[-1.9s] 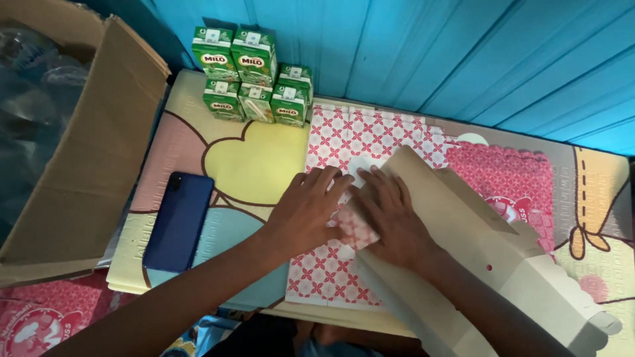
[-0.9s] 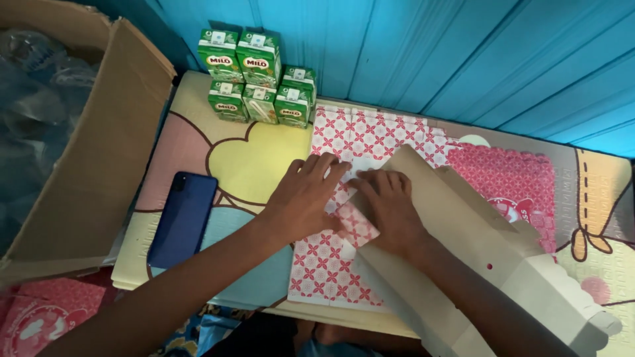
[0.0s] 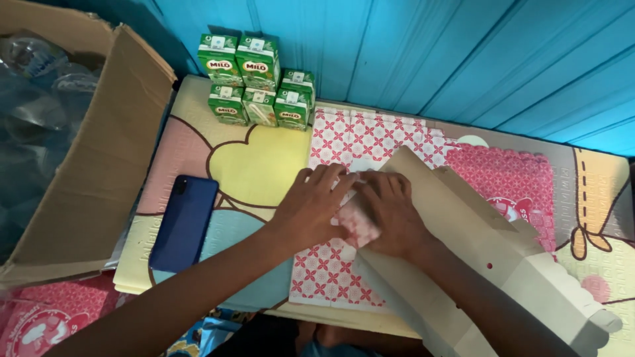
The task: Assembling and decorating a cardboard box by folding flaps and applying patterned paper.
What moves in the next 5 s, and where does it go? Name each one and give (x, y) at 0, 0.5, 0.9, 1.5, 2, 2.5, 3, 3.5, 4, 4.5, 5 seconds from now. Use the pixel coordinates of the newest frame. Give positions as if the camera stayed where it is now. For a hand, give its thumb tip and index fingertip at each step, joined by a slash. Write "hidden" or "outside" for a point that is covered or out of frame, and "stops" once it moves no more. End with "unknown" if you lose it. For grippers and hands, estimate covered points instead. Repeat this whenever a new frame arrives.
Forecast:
left hand: (351, 237)/(355, 177) (352, 236)/(361, 181) (357, 242)/(369, 182) (360, 245)/(374, 183) (349, 234)/(360, 176) (330, 260)/(341, 214) (333, 262)/(339, 216) (334, 260)/(339, 214) (334, 262)/(344, 207) (336, 250)/(345, 210) (337, 251)/(346, 210)
right hand: (352, 234)/(349, 187) (361, 242)/(355, 190) (359, 244)/(355, 193) (362, 244)/(357, 191) (360, 240)/(352, 190) (374, 253)/(369, 211) (363, 231)/(371, 227) (357, 230)/(367, 217) (323, 226)/(353, 204) (325, 230)/(357, 204) (330, 238)/(362, 210)

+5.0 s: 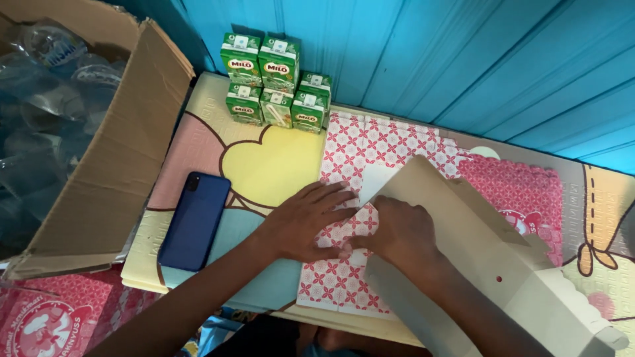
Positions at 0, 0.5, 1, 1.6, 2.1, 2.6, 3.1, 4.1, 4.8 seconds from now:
left hand: (349, 256)/(359, 215) (349, 258)/(358, 215) (349, 258)/(358, 216) (350, 260)/(359, 216) (348, 257)/(357, 215) (344, 233)/(350, 208) (383, 238)/(361, 252) (389, 249)/(366, 266) (385, 250)/(362, 267)
right hand: (342, 242)/(374, 216) (352, 252)/(380, 223) (357, 260)/(385, 228) (346, 251)/(374, 219) (340, 224)/(372, 216) (379, 230)/(387, 239) (402, 245)/(414, 260) (409, 238)/(416, 254) (404, 234)/(400, 242)

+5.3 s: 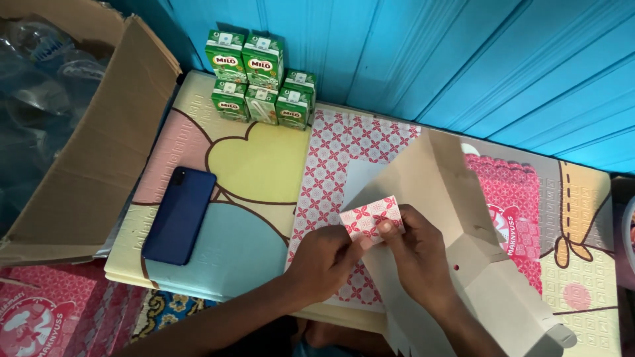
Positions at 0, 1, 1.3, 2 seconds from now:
left hand: (366, 238)/(344, 258) (349, 222)/(332, 244) (343, 216)/(328, 240) (353, 226)/(336, 247)

